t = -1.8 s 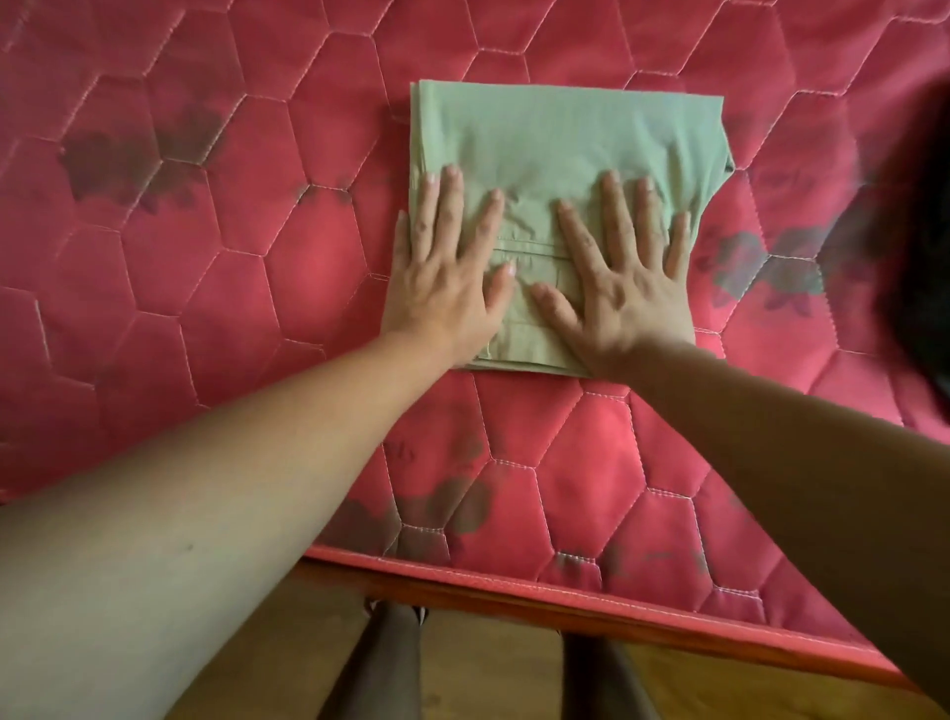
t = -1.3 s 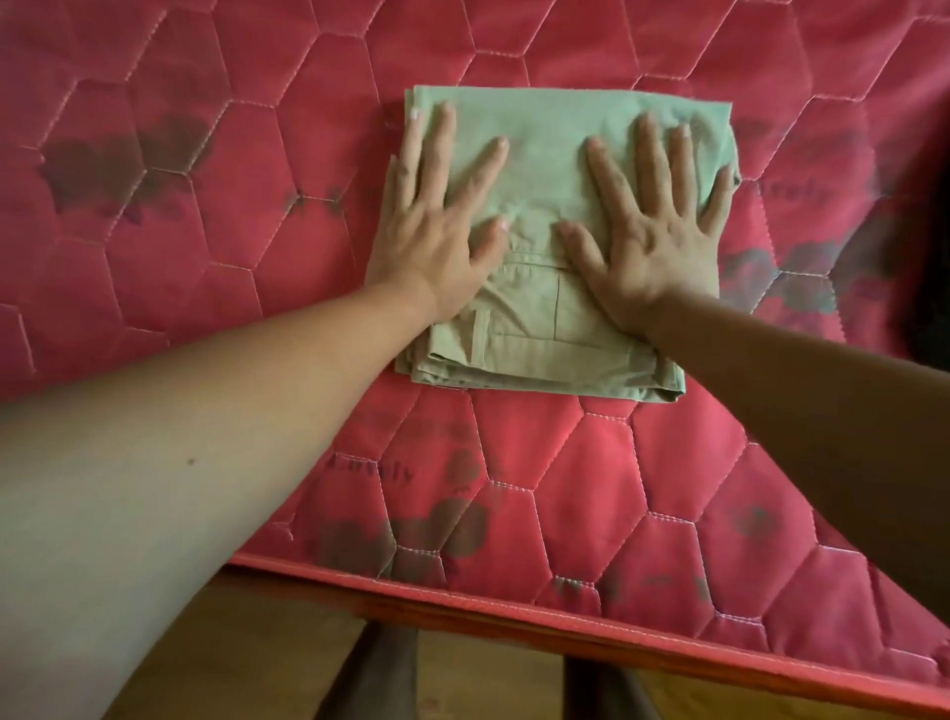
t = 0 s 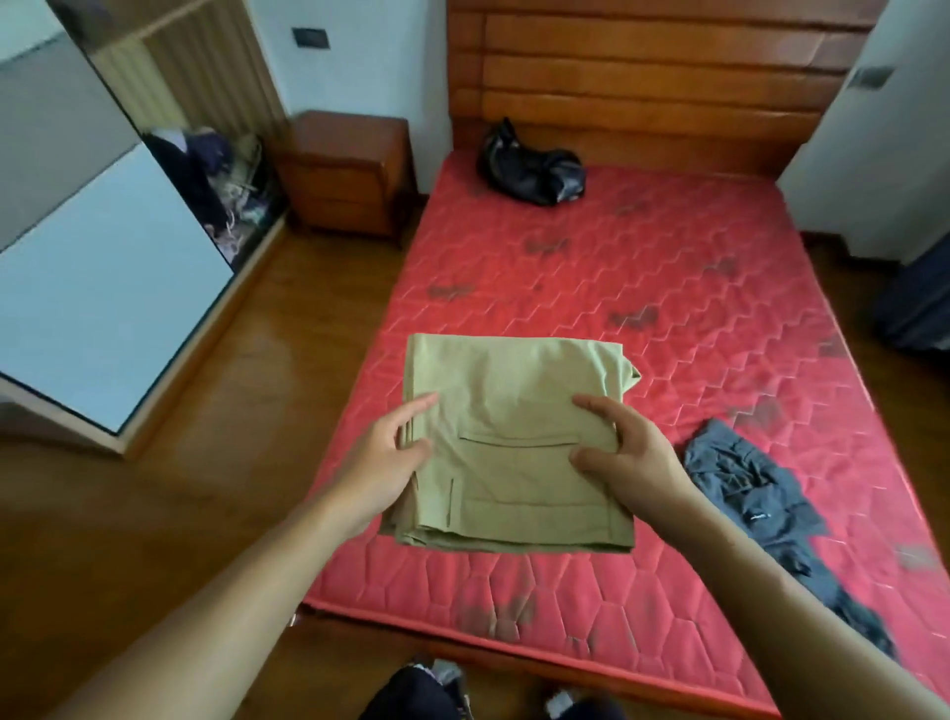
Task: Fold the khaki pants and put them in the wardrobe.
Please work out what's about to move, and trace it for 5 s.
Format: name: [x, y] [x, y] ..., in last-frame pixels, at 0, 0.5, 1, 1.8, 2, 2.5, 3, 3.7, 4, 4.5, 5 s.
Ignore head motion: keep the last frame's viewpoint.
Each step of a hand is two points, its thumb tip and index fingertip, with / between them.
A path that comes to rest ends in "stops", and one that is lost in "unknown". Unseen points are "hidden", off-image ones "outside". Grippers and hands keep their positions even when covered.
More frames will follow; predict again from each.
khaki pants: [517, 442] [321, 514] outside outside outside [71, 129] [178, 44] outside outside outside outside
left hand: [426, 445]/[440, 393] [219, 566]/[203, 473] outside outside outside [41, 149]/[42, 119] [157, 63]/[159, 39] [181, 9]/outside outside outside outside
right hand: [575, 461]/[571, 400] [406, 497]/[390, 411] [19, 567]/[14, 480] outside outside [130, 146]/[146, 118] [225, 62]/[234, 41] outside outside outside outside

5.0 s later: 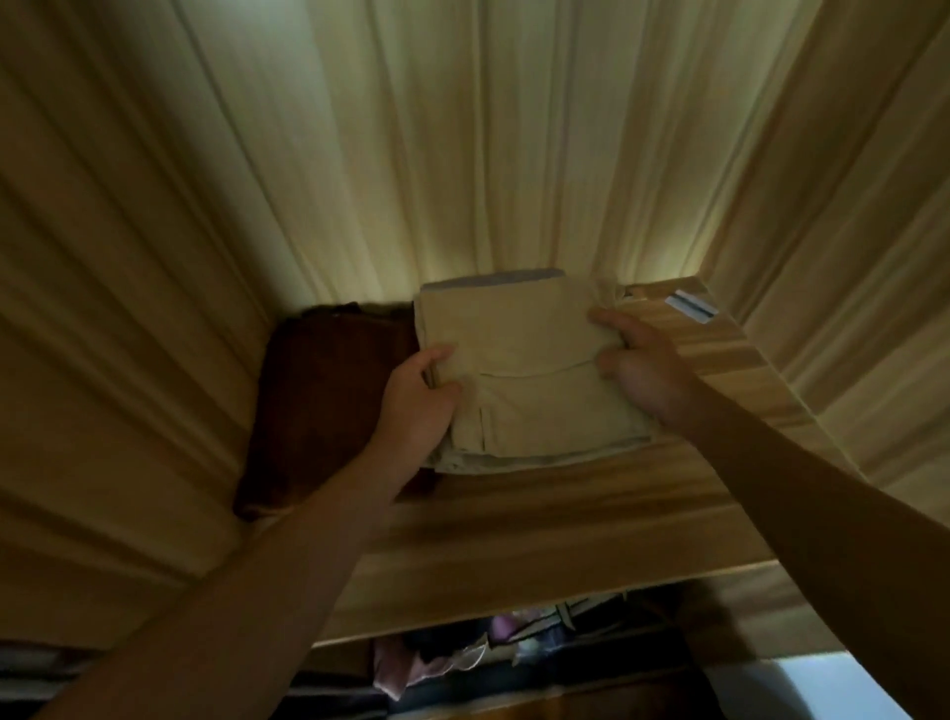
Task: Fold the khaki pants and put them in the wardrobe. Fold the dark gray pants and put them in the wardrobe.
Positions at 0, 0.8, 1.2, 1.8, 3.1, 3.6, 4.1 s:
khaki pants: [530, 373] [503, 314] [503, 319] [503, 343] hidden hidden hidden
left hand: [459, 377]/[452, 339] [485, 324]/[458, 288] [485, 321]/[458, 291] [391, 547]/[363, 504] unknown
right hand: [599, 355]/[591, 309] [503, 319]/[516, 285] [506, 315]/[517, 288] [506, 499]/[498, 457] unknown

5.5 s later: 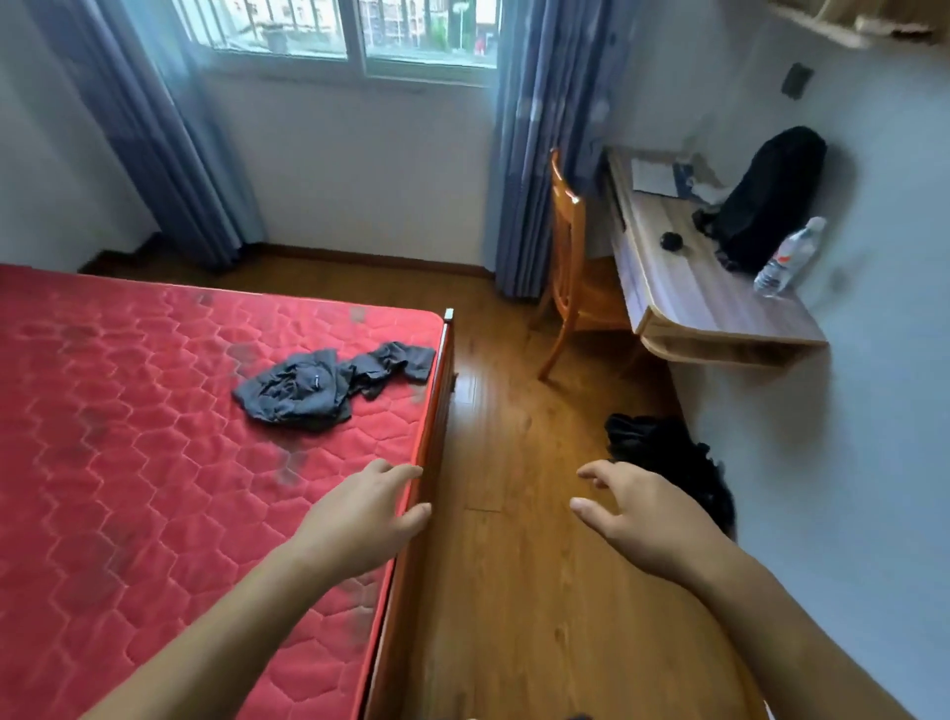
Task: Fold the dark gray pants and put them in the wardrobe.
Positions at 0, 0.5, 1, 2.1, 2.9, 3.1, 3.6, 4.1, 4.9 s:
dark gray pants: [324, 384] [324, 384] [324, 384] [337, 378] [338, 357] [316, 321] [243, 185] [228, 129] [197, 122]
left hand: [431, 501]/[420, 464] [413, 366]/[389, 358] [370, 331]/[347, 334] [290, 384]/[284, 384] [277, 369]/[269, 369] [247, 336]/[229, 334] [128, 169]/[114, 148] [40, 104]/[15, 104] [8, 4]/outside
right hand: [566, 496]/[570, 463] [483, 324]/[478, 319] [412, 284]/[407, 284] [319, 353]/[321, 346] [337, 325]/[326, 323] [311, 279]/[305, 284] [219, 109]/[213, 110] [192, 23]/[191, 23] [125, 6]/outside

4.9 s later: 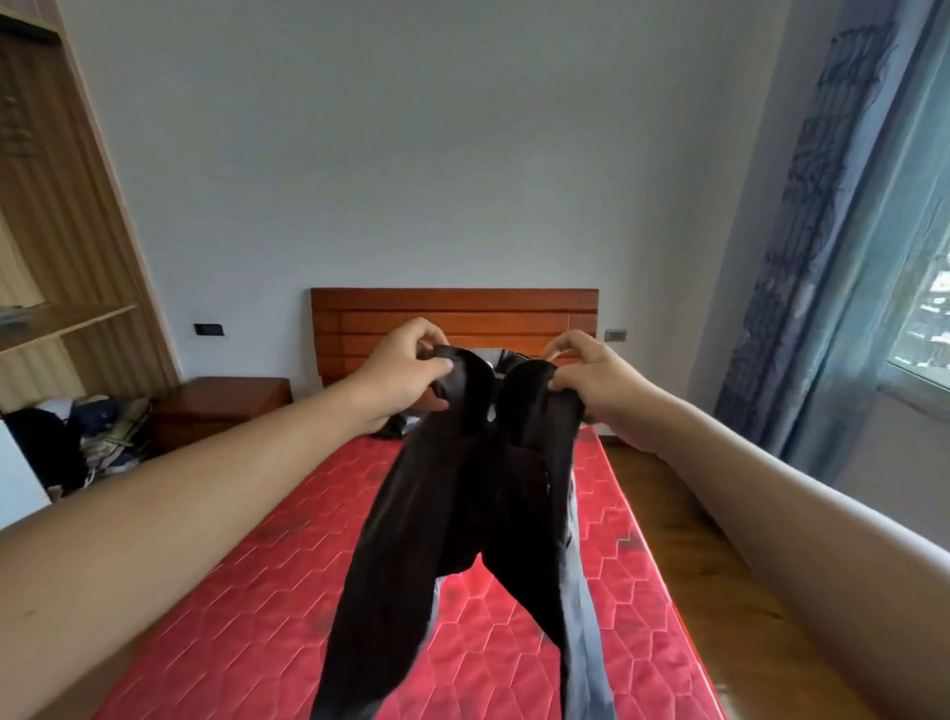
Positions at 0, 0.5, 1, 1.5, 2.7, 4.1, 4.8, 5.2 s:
dark gray pants: [482, 520] [494, 562] [502, 544] [456, 532] [470, 549] [473, 598] [441, 595] [405, 572]
left hand: [447, 362]/[446, 350] [489, 428]/[485, 402] [479, 405]/[483, 398] [310, 380]/[344, 360] [322, 374]/[308, 384] [472, 421]/[475, 399] [407, 424]/[415, 402] [369, 391]/[380, 364]
right hand: [560, 387]/[543, 363] [534, 404]/[524, 391] [509, 416]/[502, 397] [612, 375]/[603, 384] [621, 397]/[621, 405] [511, 428]/[494, 428] [547, 451]/[555, 430] [514, 442]/[523, 438]

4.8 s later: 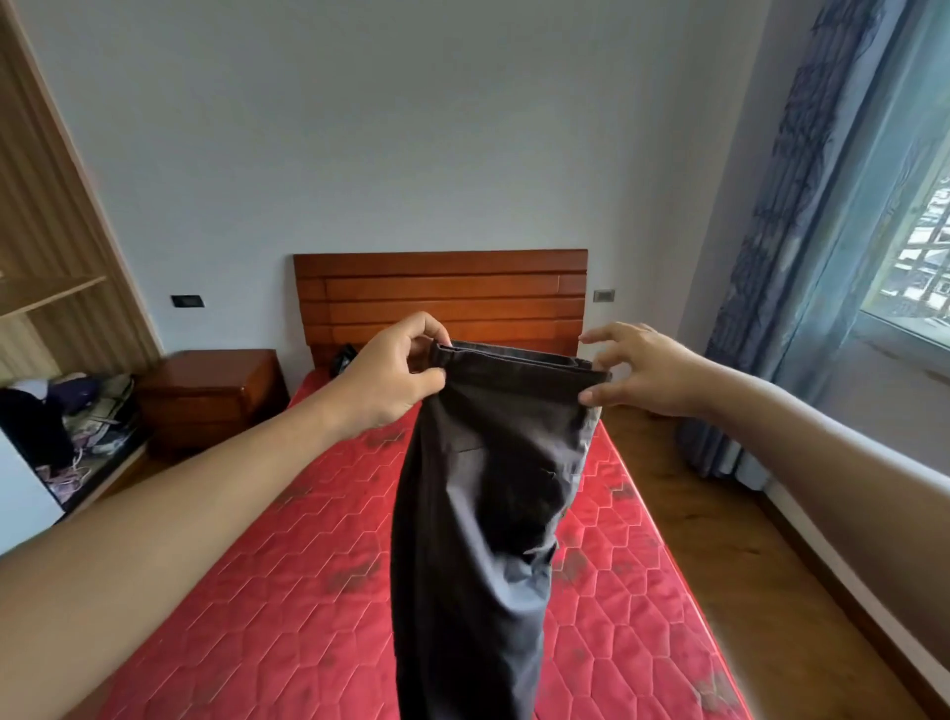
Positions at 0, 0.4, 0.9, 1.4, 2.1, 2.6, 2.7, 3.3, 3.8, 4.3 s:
dark gray pants: [482, 534] [450, 514] [505, 474] [504, 459] [436, 428] [428, 436] [429, 437] [425, 447] [493, 441] [465, 450]
left hand: [440, 376]/[449, 354] [402, 344]/[413, 316] [382, 310]/[399, 293] [501, 271]/[490, 258] [410, 194]/[404, 187] [331, 220]/[331, 212] [337, 219]/[335, 214] [430, 242]/[425, 230] [350, 267]/[358, 233] [385, 232]/[391, 222]
right hand: [576, 398]/[579, 379] [548, 388]/[554, 385] [538, 301]/[545, 277] [537, 414]/[526, 376] [536, 415]/[512, 424] [522, 406]/[506, 408] [511, 433]/[518, 430] [468, 314]/[458, 309] [521, 252]/[535, 272] [539, 265]/[532, 267]

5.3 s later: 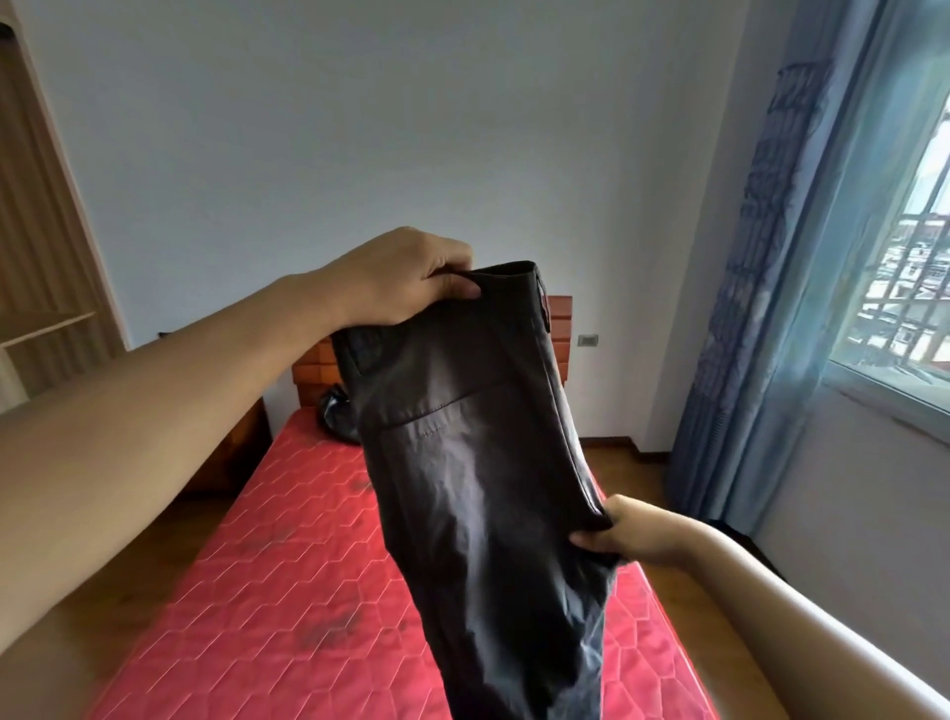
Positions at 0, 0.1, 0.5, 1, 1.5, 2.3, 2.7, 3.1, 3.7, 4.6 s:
dark gray pants: [493, 512] [491, 509] [500, 531] [555, 491] [507, 676] [473, 712] outside outside outside outside
left hand: [478, 286]/[450, 291] [493, 298]/[466, 302] [443, 388]/[438, 370] [439, 377]/[419, 352] [440, 602]/[459, 609] outside/[428, 714] outside outside outside outside
right hand: [566, 547]/[572, 548] [548, 505]/[540, 473] [549, 372]/[543, 362] [619, 375]/[674, 336] [560, 598]/[538, 598] [523, 715]/[525, 698] outside outside outside outside

